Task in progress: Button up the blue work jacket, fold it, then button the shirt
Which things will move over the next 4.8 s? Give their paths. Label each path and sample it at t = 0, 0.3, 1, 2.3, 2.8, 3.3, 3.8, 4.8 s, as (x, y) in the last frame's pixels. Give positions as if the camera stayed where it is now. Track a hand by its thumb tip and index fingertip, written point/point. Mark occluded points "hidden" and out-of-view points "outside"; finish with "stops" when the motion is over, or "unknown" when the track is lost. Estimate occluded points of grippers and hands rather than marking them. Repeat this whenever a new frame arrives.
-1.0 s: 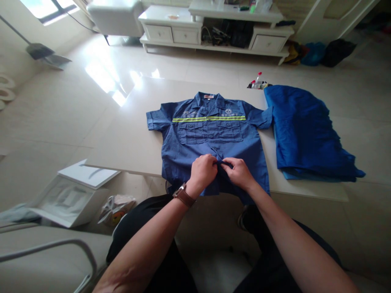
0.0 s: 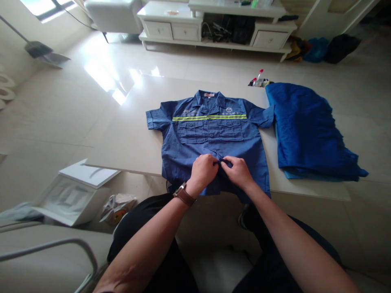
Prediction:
left hand: (215, 163)/(218, 166) (215, 163)/(218, 167) (215, 163)/(218, 167) (215, 163)/(217, 168) (215, 162)/(216, 168) (215, 163)/(216, 168) (215, 164)/(219, 166) (213, 172)/(217, 172)
right hand: (221, 163)/(219, 165) (222, 162)/(219, 164) (222, 162)/(220, 163) (222, 162)/(219, 161) (221, 162)/(219, 160) (222, 162)/(221, 161) (222, 162)/(220, 164) (232, 157)/(233, 165)

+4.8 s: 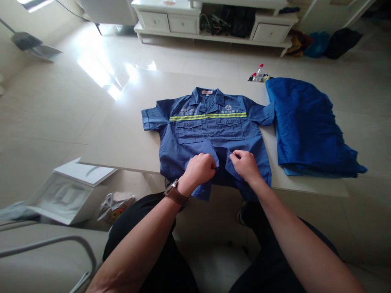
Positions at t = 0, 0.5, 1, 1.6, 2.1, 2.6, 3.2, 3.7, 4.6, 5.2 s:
blue short-sleeved work shirt with yellow stripe: (211, 137) (210, 142) (210, 142) (209, 146) stops
left hand: (211, 169)/(216, 169) (211, 169)/(211, 164) (211, 172)/(215, 167) (211, 162)/(208, 159) (208, 158)/(209, 161) (208, 159)/(210, 162) (209, 158)/(212, 161) (209, 159)/(212, 162) (209, 161)/(212, 165) (209, 161)/(211, 165)
right hand: (231, 154)/(232, 163) (222, 170)/(226, 166) (216, 165)/(215, 160) (221, 160)/(216, 160) (214, 159)/(214, 157) (216, 158)/(213, 159) (216, 158)/(214, 159) (217, 157)/(218, 161) stops

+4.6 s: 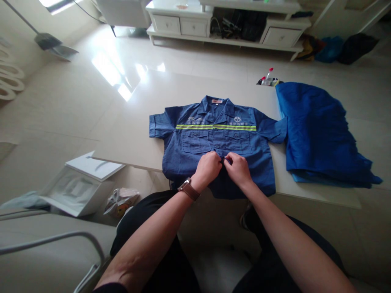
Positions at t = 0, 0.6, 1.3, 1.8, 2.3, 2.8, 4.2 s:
left hand: (217, 162)/(219, 166) (217, 162)/(219, 167) (217, 162)/(220, 163) (218, 162)/(221, 161) (219, 162)/(223, 160) (219, 159)/(222, 160) (223, 164)/(227, 166)
right hand: (226, 159)/(225, 164) (226, 160)/(225, 163) (223, 159)/(224, 162) (224, 157)/(224, 160) (226, 156)/(226, 160) (223, 156)/(225, 159) (234, 152)/(236, 156)

